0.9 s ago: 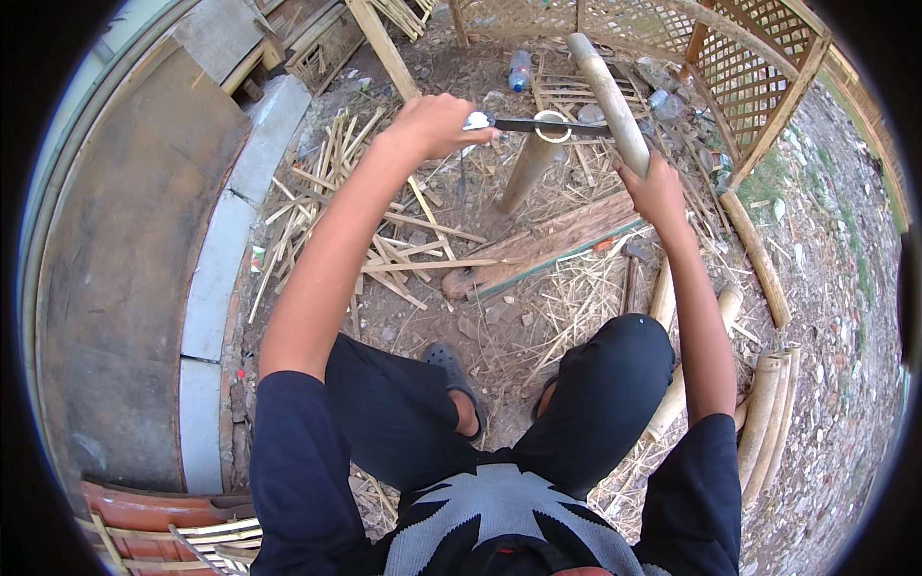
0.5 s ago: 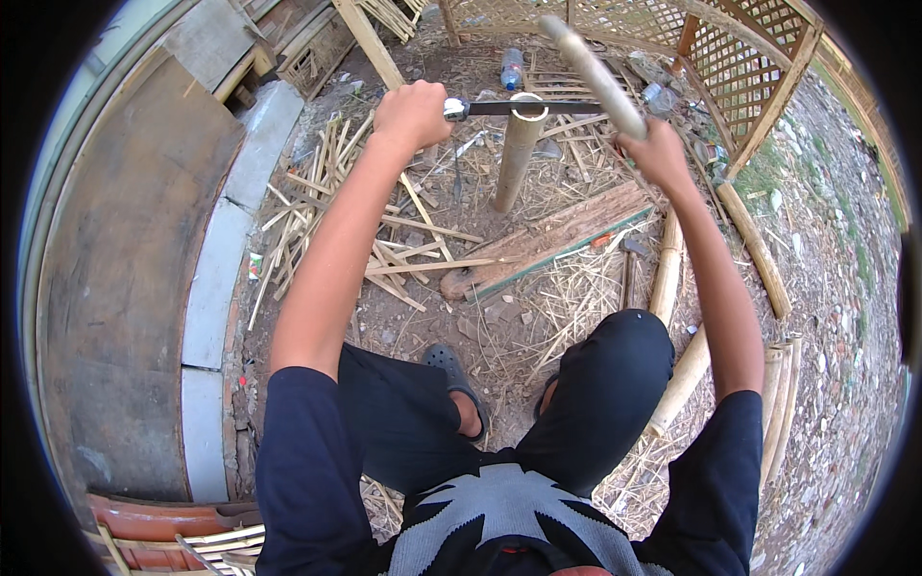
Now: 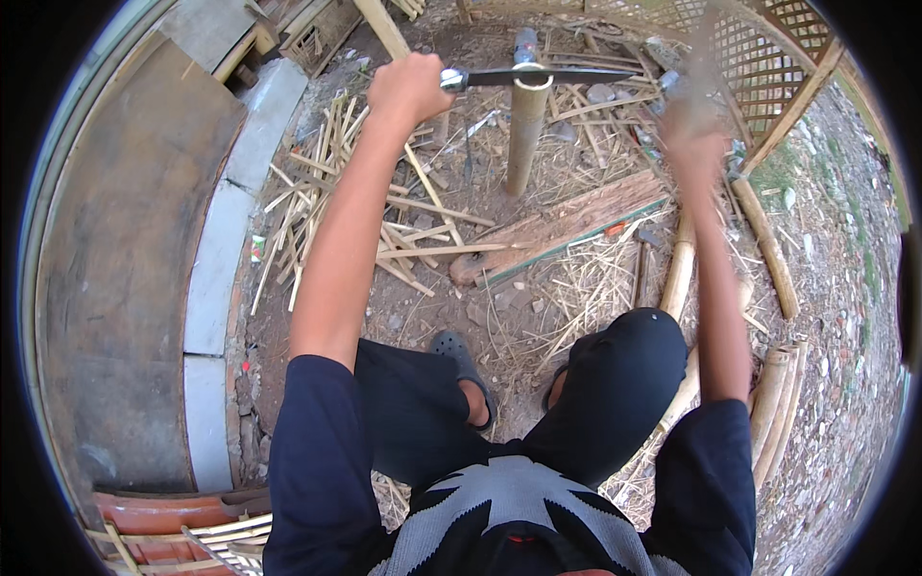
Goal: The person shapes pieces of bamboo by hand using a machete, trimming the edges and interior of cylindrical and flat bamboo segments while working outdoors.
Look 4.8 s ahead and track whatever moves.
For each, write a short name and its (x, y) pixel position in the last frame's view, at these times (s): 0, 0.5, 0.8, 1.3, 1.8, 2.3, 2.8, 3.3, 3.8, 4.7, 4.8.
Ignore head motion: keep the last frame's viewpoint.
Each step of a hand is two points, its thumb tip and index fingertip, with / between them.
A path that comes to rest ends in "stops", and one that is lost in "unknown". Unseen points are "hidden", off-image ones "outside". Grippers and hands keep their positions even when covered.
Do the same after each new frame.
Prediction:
machete with dark blade: (498, 78) (475, 79) (460, 100) (438, 95) (449, 86) (461, 82) (447, 83) (446, 84) (433, 86) (498, 80) (517, 81)
slim pale bamboo stick: (700, 79) (631, 85) (591, 92) (554, 118) (565, 124) (561, 123) (651, 124) (692, 102) (639, 155) (592, 249) (592, 249)
left hand: (433, 98)/(421, 85) (424, 94)/(407, 81) (414, 102)/(394, 91) (395, 102)/(382, 92) (400, 87)/(397, 73) (404, 77)/(401, 69) (395, 81)/(390, 72) (383, 79)/(386, 70) (391, 89)/(388, 69) (499, 58)/(480, 48) (515, 49)/(505, 47)

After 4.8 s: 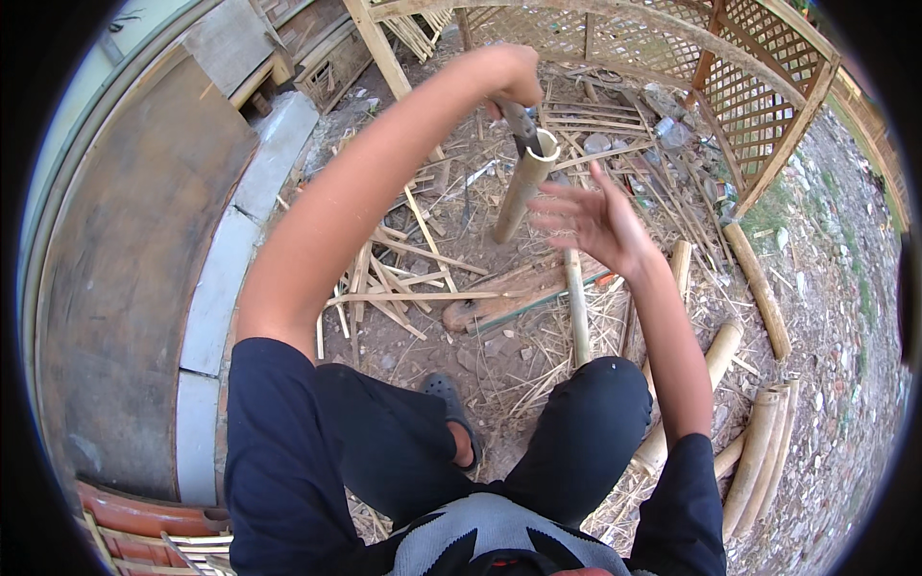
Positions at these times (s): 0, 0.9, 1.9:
machete with dark blade: (526, 137) (619, 230) (597, 192)
wide hollow bamboo tube: (524, 186) (552, 230) (549, 204)
left hand: (525, 105)/(517, 102) (531, 274)/(520, 223) (550, 229)/(538, 209)
right hand: (587, 169)/(545, 192) (637, 257)/(660, 260) (619, 211)/(656, 217)

